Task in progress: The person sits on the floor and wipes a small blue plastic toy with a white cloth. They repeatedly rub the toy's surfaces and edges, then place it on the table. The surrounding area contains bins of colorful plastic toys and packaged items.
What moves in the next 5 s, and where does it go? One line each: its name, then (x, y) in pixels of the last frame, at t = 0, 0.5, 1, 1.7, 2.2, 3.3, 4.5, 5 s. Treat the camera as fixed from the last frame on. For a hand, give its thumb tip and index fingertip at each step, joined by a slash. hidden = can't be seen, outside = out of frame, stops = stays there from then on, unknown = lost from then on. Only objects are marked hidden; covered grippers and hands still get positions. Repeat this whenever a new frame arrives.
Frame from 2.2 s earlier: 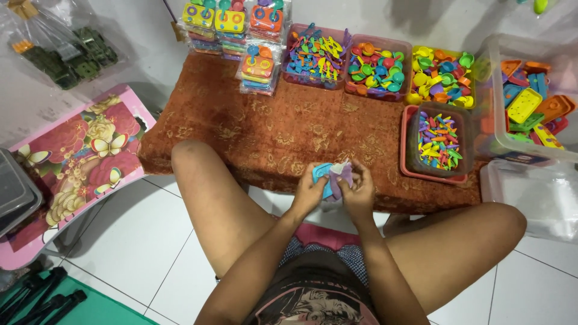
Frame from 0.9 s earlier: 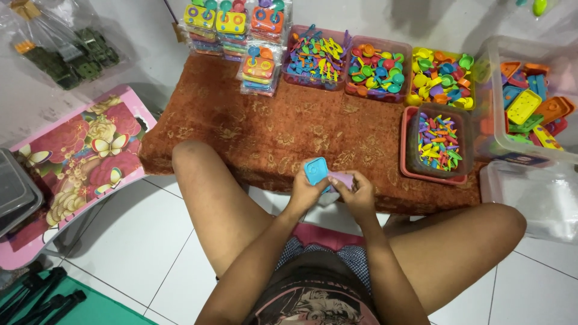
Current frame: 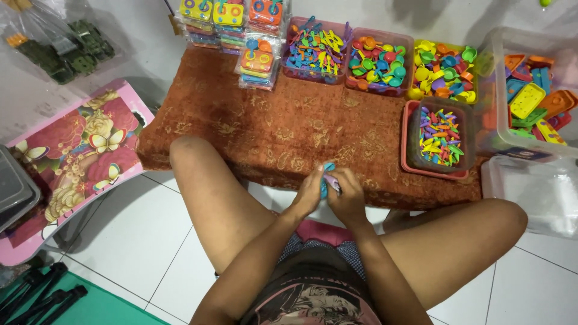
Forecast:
small blue plastic toy stove: (325, 181) (318, 173) (320, 170) (317, 173) (321, 170) (319, 170) (321, 168) (324, 173)
white and lilac cloth: (332, 182) (339, 182) (326, 191) (346, 176) (326, 185) (329, 185) (324, 184) (329, 181)
left hand: (327, 166)/(336, 164) (308, 156)/(321, 166) (314, 158)/(320, 158) (308, 157)/(321, 168) (314, 162)/(324, 169) (308, 157)/(316, 156) (315, 168)/(324, 151) (323, 172)/(332, 155)
right hand: (327, 179)/(325, 176) (331, 182)/(334, 176) (322, 187)/(316, 185) (339, 177)/(343, 169) (323, 185)/(318, 181) (327, 182)/(321, 180) (327, 187)/(318, 181) (336, 184)/(329, 177)

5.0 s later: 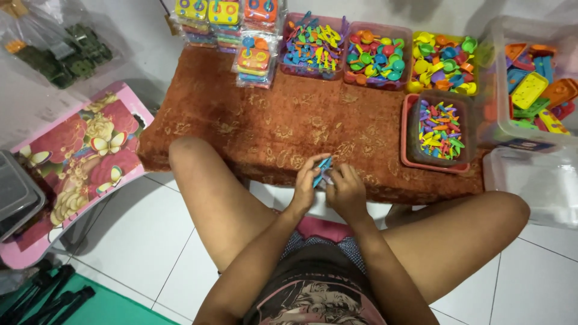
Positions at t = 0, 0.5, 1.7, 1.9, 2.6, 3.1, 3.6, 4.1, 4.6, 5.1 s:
small blue plastic toy stove: (322, 172) (322, 173) (329, 179) (329, 178) (324, 181) (322, 185) (326, 188) (325, 194) (320, 187) (317, 183)
white and lilac cloth: (327, 180) (336, 170) (343, 171) (342, 172) (338, 177) (336, 178) (338, 176) (336, 178) (332, 183) (329, 188)
left hand: (320, 171)/(330, 154) (321, 171)/(331, 155) (327, 164)/(337, 164) (325, 161)/(335, 162) (317, 160)/(331, 179) (315, 161)/(327, 177) (323, 158)/(336, 187) (322, 164)/(332, 181) (314, 159)/(322, 175) (312, 153)/(319, 167)
right hand: (334, 182)/(327, 176) (331, 174)/(334, 173) (333, 173)/(337, 169) (331, 175)/(335, 170) (328, 181)/(329, 172) (326, 179)/(327, 174) (326, 178)/(331, 170) (325, 182)/(328, 176) (324, 186)/(323, 179) (320, 192)/(319, 185)

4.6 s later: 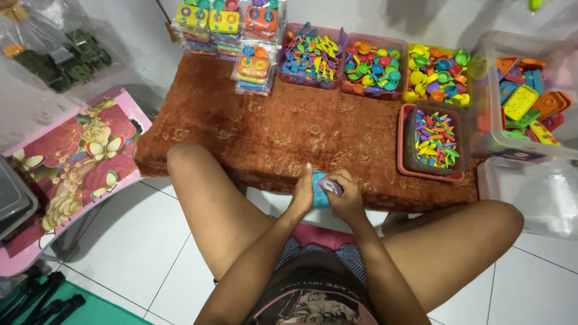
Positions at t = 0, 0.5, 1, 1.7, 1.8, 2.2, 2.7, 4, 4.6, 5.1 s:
small blue plastic toy stove: (319, 190) (316, 187) (319, 188) (321, 200) (322, 200) (313, 176) (309, 178) (315, 182) (322, 191) (323, 193)
left hand: (314, 162)/(321, 179) (312, 156)/(318, 171) (316, 156)/(321, 173) (317, 172)/(326, 182) (317, 172)/(325, 182) (305, 147)/(315, 166) (294, 158)/(315, 160) (308, 162)/(313, 174) (319, 167)/(328, 186) (319, 166)/(327, 188)

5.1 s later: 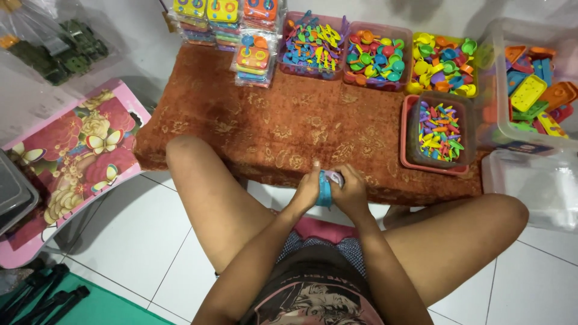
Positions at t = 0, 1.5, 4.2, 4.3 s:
left hand: (319, 161)/(328, 183) (326, 159)/(332, 169) (333, 163)/(335, 172) (333, 163)/(335, 172)

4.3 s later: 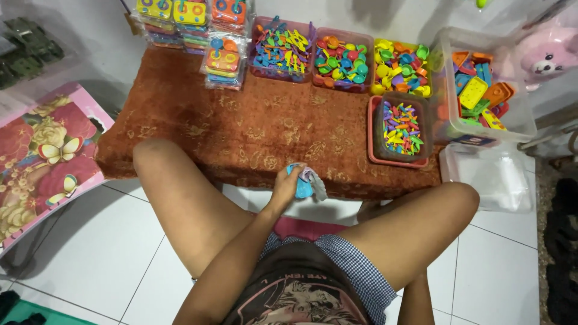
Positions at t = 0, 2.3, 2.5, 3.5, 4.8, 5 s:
white and lilac cloth: (313, 180) (311, 178) (311, 177) (300, 187) (316, 182) (316, 182)
left hand: (309, 165)/(311, 173) (304, 165)/(309, 167) (306, 163)/(311, 168) (290, 162)/(303, 175) stops

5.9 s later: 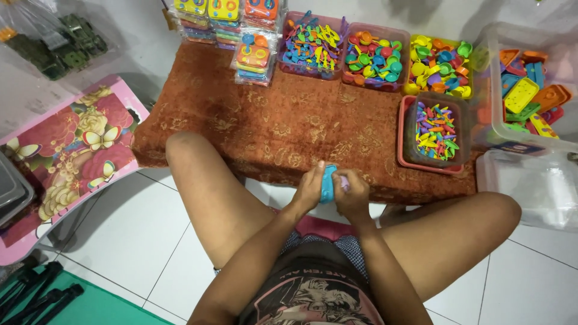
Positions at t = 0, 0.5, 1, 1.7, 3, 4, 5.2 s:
small blue plastic toy stove: (328, 183) (319, 175) (326, 159) (334, 166) (333, 163) (335, 169) (321, 173)
white and lilac cloth: (344, 183) (328, 187) (346, 178) (349, 176) (341, 179) (345, 177) (340, 184)
left hand: (322, 162)/(337, 169) (311, 155)/(324, 162) (312, 150)/(313, 158) (329, 164)/(331, 156) (327, 162)/(334, 165) (333, 164)/(336, 158) (330, 166)/(329, 152)
right hand: (334, 176)/(334, 177) (319, 187)/(318, 179) (367, 162)/(372, 160) (356, 169)/(359, 160) (340, 178)/(333, 171) (354, 173)/(353, 165) (335, 185)/(327, 178)

